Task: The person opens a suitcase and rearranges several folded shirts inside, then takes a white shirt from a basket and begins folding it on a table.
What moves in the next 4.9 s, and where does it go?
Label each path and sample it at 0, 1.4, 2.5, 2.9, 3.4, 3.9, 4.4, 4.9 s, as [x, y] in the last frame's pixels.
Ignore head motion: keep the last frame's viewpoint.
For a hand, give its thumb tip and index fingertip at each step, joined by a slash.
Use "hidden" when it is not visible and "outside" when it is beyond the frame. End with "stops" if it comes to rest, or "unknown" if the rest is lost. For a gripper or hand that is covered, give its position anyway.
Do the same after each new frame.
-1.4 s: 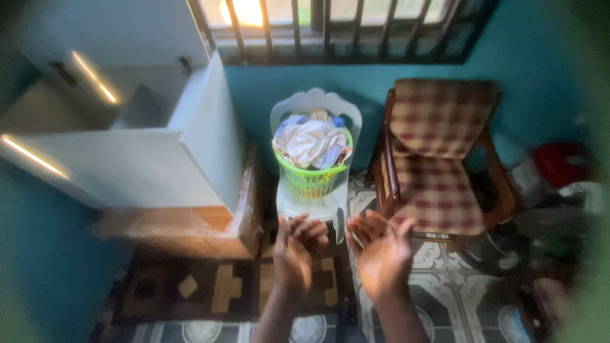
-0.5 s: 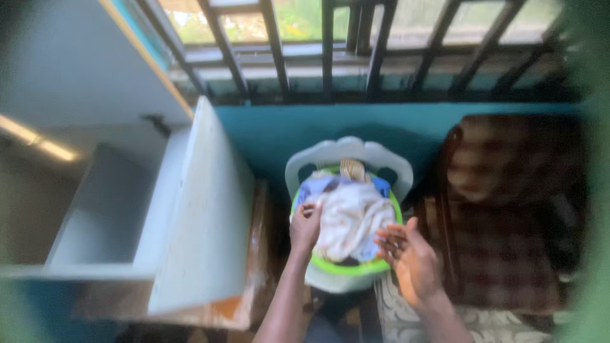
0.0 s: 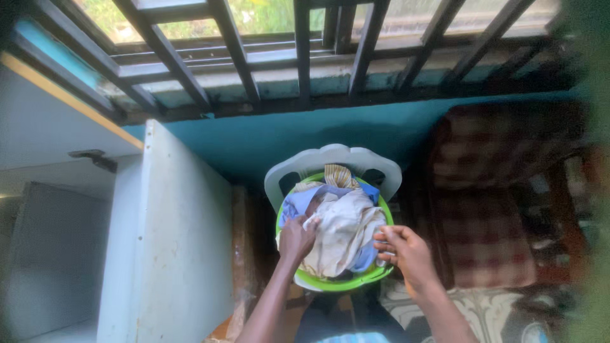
cream-white shirt with rust-brown patches: [341, 232] [348, 219] [303, 236] [357, 239] [433, 233] [390, 232] [381, 249] [379, 265]
left hand: [317, 222]/[304, 219] outside/[113, 312] outside/[38, 302] [107, 308]/[153, 281] outside/[437, 288] [223, 244]/[252, 233] [120, 321]/[176, 280] [125, 315]/[170, 281]
right hand: [389, 231]/[383, 232] [538, 213]/[489, 185] [447, 247]/[450, 218] [598, 210]/[582, 192] unknown

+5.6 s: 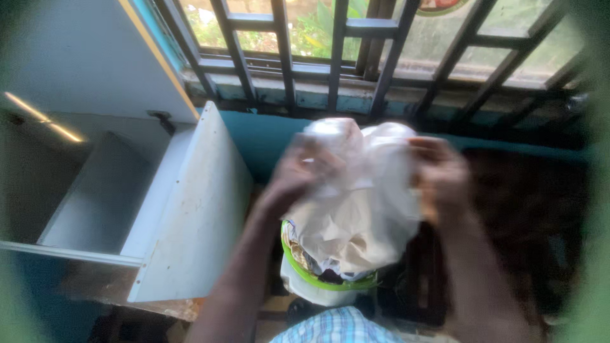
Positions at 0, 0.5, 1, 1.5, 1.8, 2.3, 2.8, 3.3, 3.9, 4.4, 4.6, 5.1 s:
cream-white shirt with rust-brown patches: [357, 195] [336, 144] [342, 231] [344, 219] [334, 213] [346, 212] [346, 207] [353, 214] [323, 214] [371, 201] [380, 196] [296, 190]
left hand: [330, 166]/[320, 148] [322, 90]/[317, 72] [326, 200]/[326, 203] [288, 183]/[303, 182] [294, 180]/[310, 174] [283, 176]/[288, 169] [307, 174]/[290, 142] [272, 164]/[284, 163] [250, 148]/[282, 152] [285, 154]/[285, 148] [317, 251]/[303, 181] [316, 234]/[297, 227]
right hand: [417, 164]/[411, 147] [333, 211]/[352, 169] [369, 196]/[349, 194] [407, 200]/[391, 197] [392, 195]/[392, 187] [417, 192]/[399, 189] [417, 184]/[392, 177] [415, 170]/[431, 159] [399, 199]/[391, 202] [468, 136]/[447, 130] [420, 113]/[407, 104] [342, 181]/[348, 157]

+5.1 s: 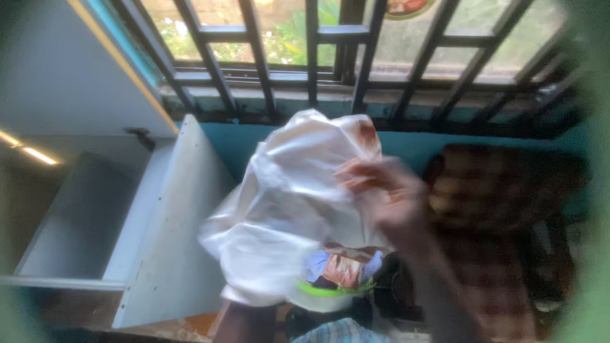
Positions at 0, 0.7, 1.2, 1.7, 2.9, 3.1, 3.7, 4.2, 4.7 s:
cream-white shirt with rust-brown patches: [295, 200] [372, 191] [325, 215] [328, 235] [330, 246] [322, 249] [303, 340] outside outside
left hand: [317, 244]/[299, 234] [332, 239]/[338, 245] [259, 205]/[283, 202] [283, 213]/[314, 212] [270, 219]/[297, 211] [254, 229]/[287, 216] outside/[247, 320] outside outside
right hand: [340, 195]/[346, 169] [424, 188]/[416, 163] [374, 228]/[358, 201] [383, 221]/[372, 208] [376, 225]/[350, 222] [376, 227]/[348, 223] [349, 304]/[316, 296] outside outside

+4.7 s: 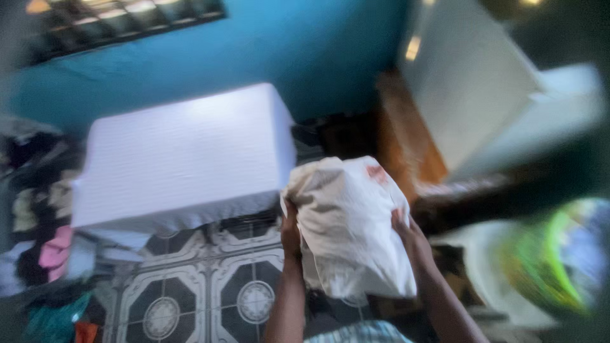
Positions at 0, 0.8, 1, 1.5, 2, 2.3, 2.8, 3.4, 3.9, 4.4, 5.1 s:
cream-white shirt with rust-brown patches: [349, 227] [228, 180] [207, 164] [166, 130] [178, 134] [178, 134] [163, 143] [141, 87] [189, 140] [202, 143] [198, 136]
left hand: [287, 205]/[297, 194] [162, 182]/[170, 179] [147, 171]/[145, 167] [98, 135]/[94, 124] [129, 160]/[126, 161] [139, 132]/[123, 125] [167, 162]/[167, 176] outside/[6, 118] [102, 166]/[94, 165] [169, 147]/[162, 125] [117, 138]/[117, 134]
right hand: [397, 217]/[396, 211] [254, 149]/[246, 153] [230, 129]/[234, 138] [198, 106]/[202, 110] [252, 148]/[262, 138] [233, 142]/[242, 136] [191, 131]/[203, 120] [274, 78]/[281, 71] [259, 145]/[261, 141] [226, 159]/[235, 129] [293, 112]/[297, 123]

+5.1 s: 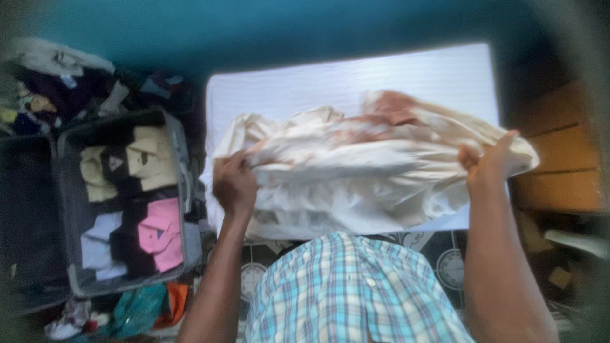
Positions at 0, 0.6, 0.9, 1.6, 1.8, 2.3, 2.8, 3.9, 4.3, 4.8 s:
cream-white shirt with rust-brown patches: [357, 167] [347, 167] [338, 163] [342, 166] [335, 165] [318, 165] [322, 167] [324, 170] [317, 168] [325, 172]
left hand: [247, 163]/[245, 156] [312, 168]/[305, 159] [275, 168]/[268, 166] [360, 162]/[348, 152] [329, 144]/[335, 140] [218, 164]/[229, 157] [244, 132]/[216, 132] [298, 162]/[301, 149] [277, 156]/[276, 152] [255, 151]/[248, 145]
right hand: [508, 137]/[497, 149] [386, 198]/[402, 156] [429, 190]/[438, 189] [364, 158]/[362, 159] [365, 161]/[372, 149] [433, 183]/[426, 174] [450, 156]/[473, 130] [435, 178]/[437, 181] [443, 169]/[449, 170] [515, 139]/[515, 134]

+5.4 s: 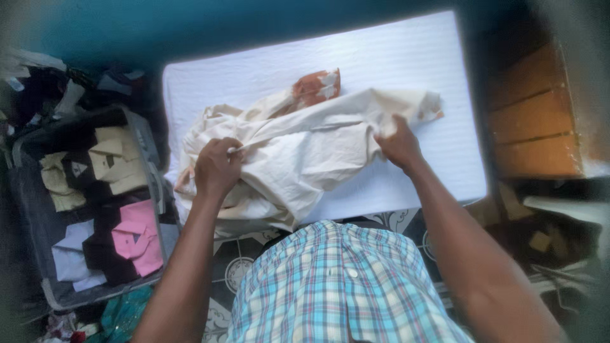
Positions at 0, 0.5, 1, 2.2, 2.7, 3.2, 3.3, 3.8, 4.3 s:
cream-white shirt with rust-brown patches: [291, 152] [290, 155] [289, 162] [274, 157] [264, 156] stops
left hand: [240, 152]/[238, 146] [238, 162]/[233, 156] [230, 153]/[225, 150] [328, 172]/[332, 176] [333, 188]/[334, 187] [327, 180]/[329, 182] [319, 175]/[324, 177] [314, 180]/[315, 183] [312, 183]/[315, 186]
right hand: [376, 136]/[394, 116] [372, 143]/[373, 132] [439, 166]/[432, 154] [347, 193]/[356, 195] [336, 199]/[348, 199] [331, 190]/[339, 192] [334, 187]/[339, 190] [318, 176]/[326, 171] [317, 186]/[322, 184]

